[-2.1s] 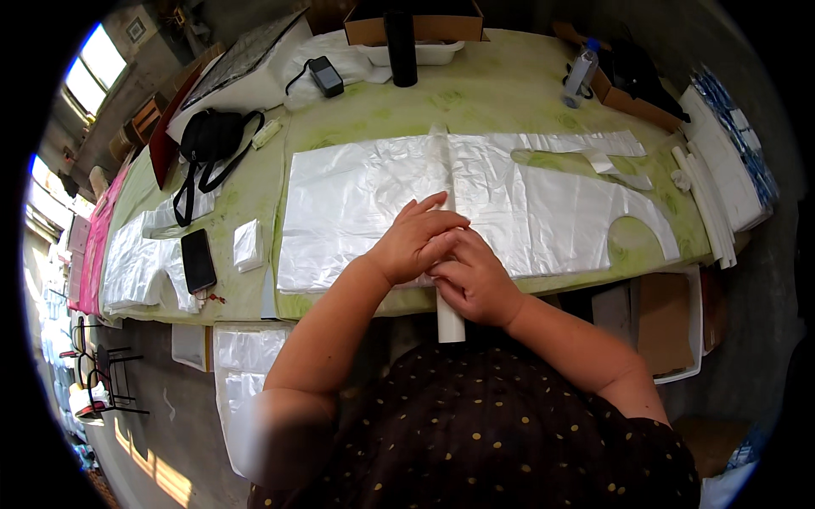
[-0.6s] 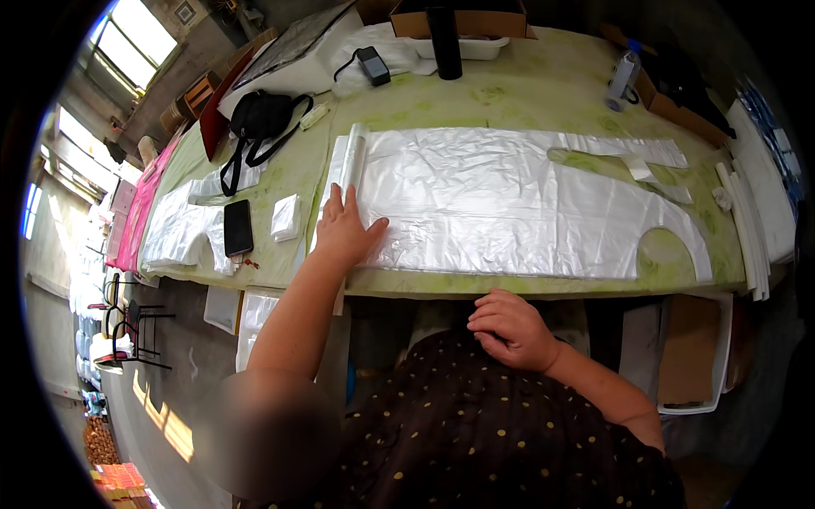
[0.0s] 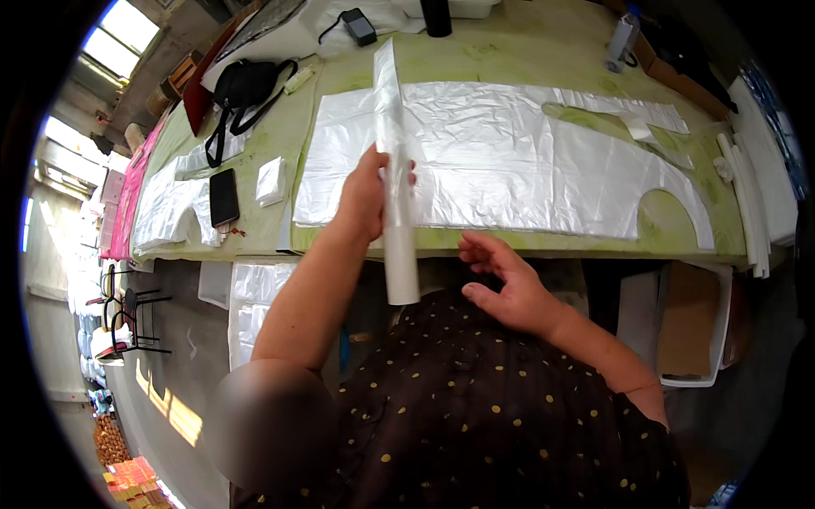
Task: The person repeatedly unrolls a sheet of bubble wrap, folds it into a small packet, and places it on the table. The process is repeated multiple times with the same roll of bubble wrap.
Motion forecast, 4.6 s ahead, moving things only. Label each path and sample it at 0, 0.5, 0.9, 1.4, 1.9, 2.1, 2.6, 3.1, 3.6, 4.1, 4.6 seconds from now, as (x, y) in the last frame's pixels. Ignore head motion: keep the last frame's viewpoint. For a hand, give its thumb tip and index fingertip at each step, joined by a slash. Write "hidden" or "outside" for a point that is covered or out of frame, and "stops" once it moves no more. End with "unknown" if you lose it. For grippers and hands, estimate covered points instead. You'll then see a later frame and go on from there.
white rolling tube: (396, 185) (481, 199) (504, 207) (501, 209) (556, 280) (579, 331) (579, 232) (533, 127) (540, 131) stops
thin white plastic apron: (392, 150) (475, 171) (493, 189) (491, 196) (481, 190) (478, 185) (472, 181) (479, 198) (476, 190) (470, 170) (476, 177)
left hand: (379, 155)/(401, 159) (494, 201)/(492, 168) (454, 123)/(430, 100) (426, 119)/(424, 127) (430, 123)/(427, 128) (427, 120)/(421, 119) (481, 265)/(507, 206) (465, 255)/(505, 237) (476, 238)/(488, 190) (463, 203)/(449, 156) (490, 213)/(482, 161)
right hand: (467, 293)/(466, 240) (484, 297)/(501, 221) (531, 321)/(540, 251) (543, 317)/(548, 253) (607, 388)/(608, 346) (607, 408)/(612, 377) (618, 332)/(633, 295) (595, 182)/(597, 151) (502, 236)/(500, 218) (487, 176)/(494, 181) (485, 191)/(493, 173)

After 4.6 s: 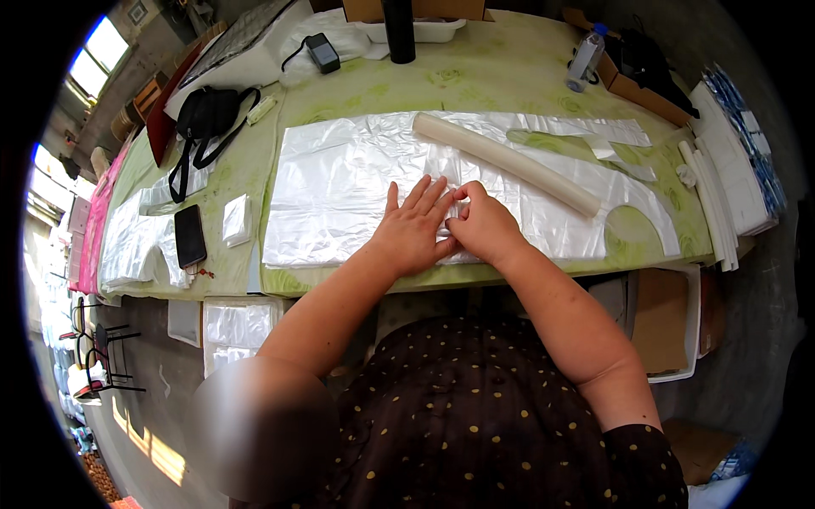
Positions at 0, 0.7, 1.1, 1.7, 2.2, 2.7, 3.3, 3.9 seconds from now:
thin white plastic apron: (446, 210) (472, 243) (476, 219) (481, 229) (457, 304) (455, 301) (231, 206) (234, 216)
left hand: (460, 243)/(450, 192) (448, 257)/(462, 233) (453, 232)/(444, 191) (475, 260)/(484, 224) (454, 287)/(463, 288) (439, 308)/(431, 284) (223, 213)/(225, 198) (286, 197)/(270, 169)
right hand: (454, 222)/(461, 203) (499, 258)/(492, 245) (491, 239)/(498, 241) (489, 234)/(493, 205) (477, 292)/(474, 265) (474, 279)/(473, 268) (469, 274)/(468, 267) (557, 205)/(558, 181)

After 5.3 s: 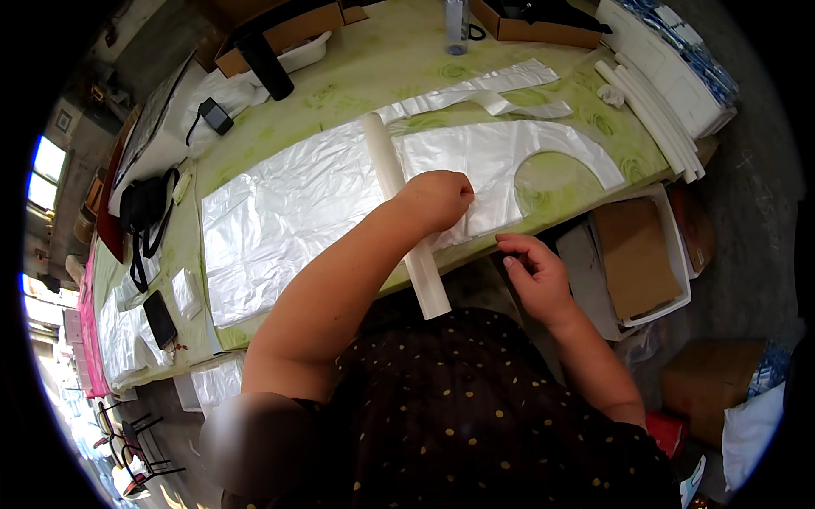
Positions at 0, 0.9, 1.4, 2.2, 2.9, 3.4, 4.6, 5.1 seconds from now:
white rolling tube: (402, 214) (402, 214) (402, 214) (358, 228) (340, 235) (343, 231) (320, 246) (266, 265)
thin white plastic apron: (369, 204) (442, 168) (392, 197) (389, 192) (380, 201) (387, 203) (301, 201) (269, 231)
left hand: (468, 200)/(461, 197) (450, 113)/(445, 109) (250, 231)/(236, 212) (362, 220)/(368, 185) (347, 243)/(346, 218) (349, 240)/(349, 215) (324, 249)/(327, 237) (275, 266)/(263, 257)
right hand: (503, 262)/(499, 243) (501, 160)/(496, 123) (522, 146)/(528, 124) (391, 278)/(378, 266) (398, 133)/(418, 100) (562, 105)/(568, 74) (386, 300)/(372, 302) (402, 323)/(390, 327)

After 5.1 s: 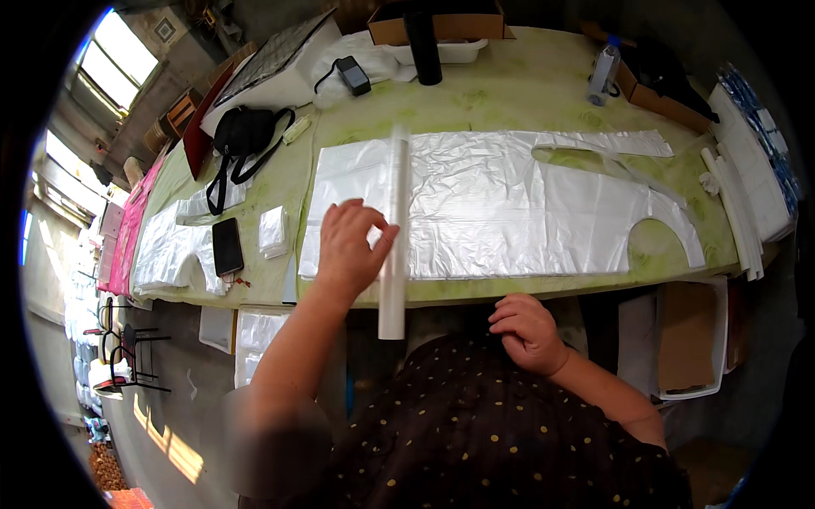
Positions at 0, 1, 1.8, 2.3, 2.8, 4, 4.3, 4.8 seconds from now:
white rolling tube: (395, 234) (358, 219) (499, 248) (520, 261) (555, 309) (534, 176) (554, 176) (554, 176)
thin white plastic apron: (392, 204) (354, 187) (488, 222) (508, 244) (501, 238) (495, 258) (491, 252) (487, 219)
left hand: (398, 238)/(387, 225) (356, 194)/(358, 177) (486, 260)/(471, 199) (462, 174)/(457, 173) (455, 177)/(452, 179) (484, 297)/(518, 275) (488, 294)/(514, 268) (475, 250)/(456, 206)
right hand: (504, 332)/(495, 332) (496, 325)/(492, 289) (511, 328)/(524, 259) (559, 361)/(554, 304) (605, 414)/(611, 370) (595, 211)/(596, 181) (546, 269)/(539, 235) (509, 237)/(514, 226)

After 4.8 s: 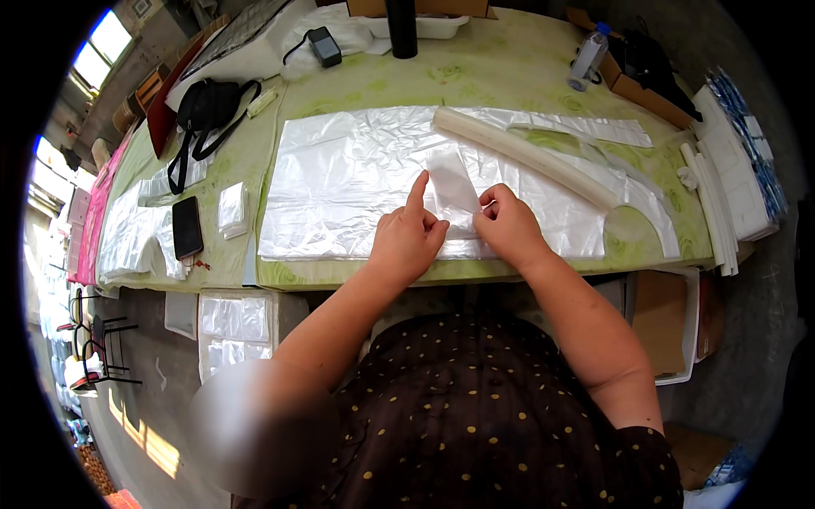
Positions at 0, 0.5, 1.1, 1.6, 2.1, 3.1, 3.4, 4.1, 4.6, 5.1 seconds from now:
thin white plastic apron: (455, 197) (453, 214) (465, 254) (470, 254) (470, 238) (470, 247) (470, 243) (472, 226) (474, 216) (473, 218)
left hand: (442, 229)/(422, 183) (475, 247)/(458, 193) (443, 290)/(461, 250) (448, 283)/(469, 246) (449, 252)/(454, 239) (438, 253)/(449, 240) (442, 250)/(447, 237) (448, 232)/(441, 233) (472, 243)/(478, 204) (466, 281)/(468, 233)
right hand: (478, 216)/(483, 205) (475, 223)/(481, 199) (506, 276)/(497, 255) (497, 274)/(485, 253) (490, 254)/(490, 238) (494, 249)/(487, 245) (494, 250)/(491, 242) (490, 240)/(499, 239) (488, 228)/(494, 223) (485, 228)/(484, 192)

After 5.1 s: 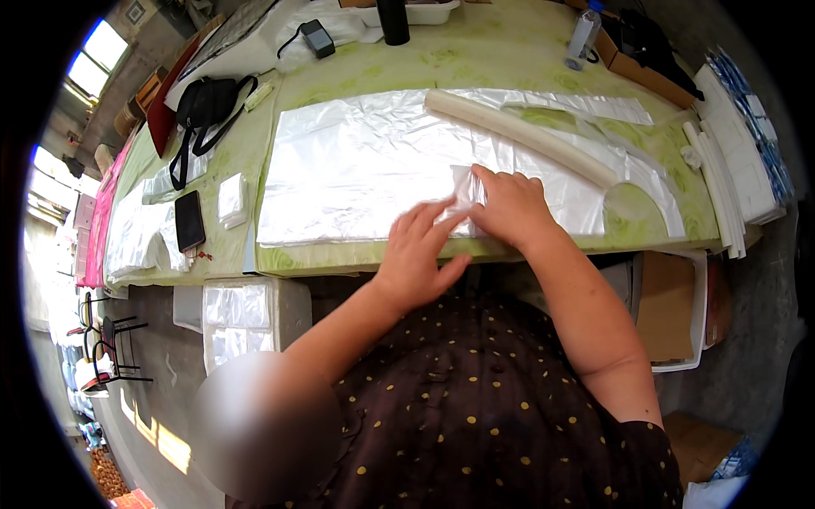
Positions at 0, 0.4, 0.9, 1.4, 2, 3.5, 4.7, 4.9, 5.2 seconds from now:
thin white plastic apron: (469, 197) (455, 273) (473, 284) (466, 280) (463, 278) (328, 222) (236, 196) (238, 195) (245, 193)
left hand: (463, 260)/(463, 212) (454, 256)/(465, 253) (420, 261)/(431, 261) (445, 286)/(438, 272) (448, 281)/(443, 265) (310, 234)/(297, 219) (228, 192)/(227, 198) (238, 195)/(233, 203) (249, 195)/(240, 202)
right hand: (482, 208)/(481, 172) (478, 279)/(463, 241) (482, 273)/(484, 277) (477, 270)/(480, 272) (473, 272)/(475, 273) (471, 285)/(472, 260) (462, 288)/(459, 274) stops

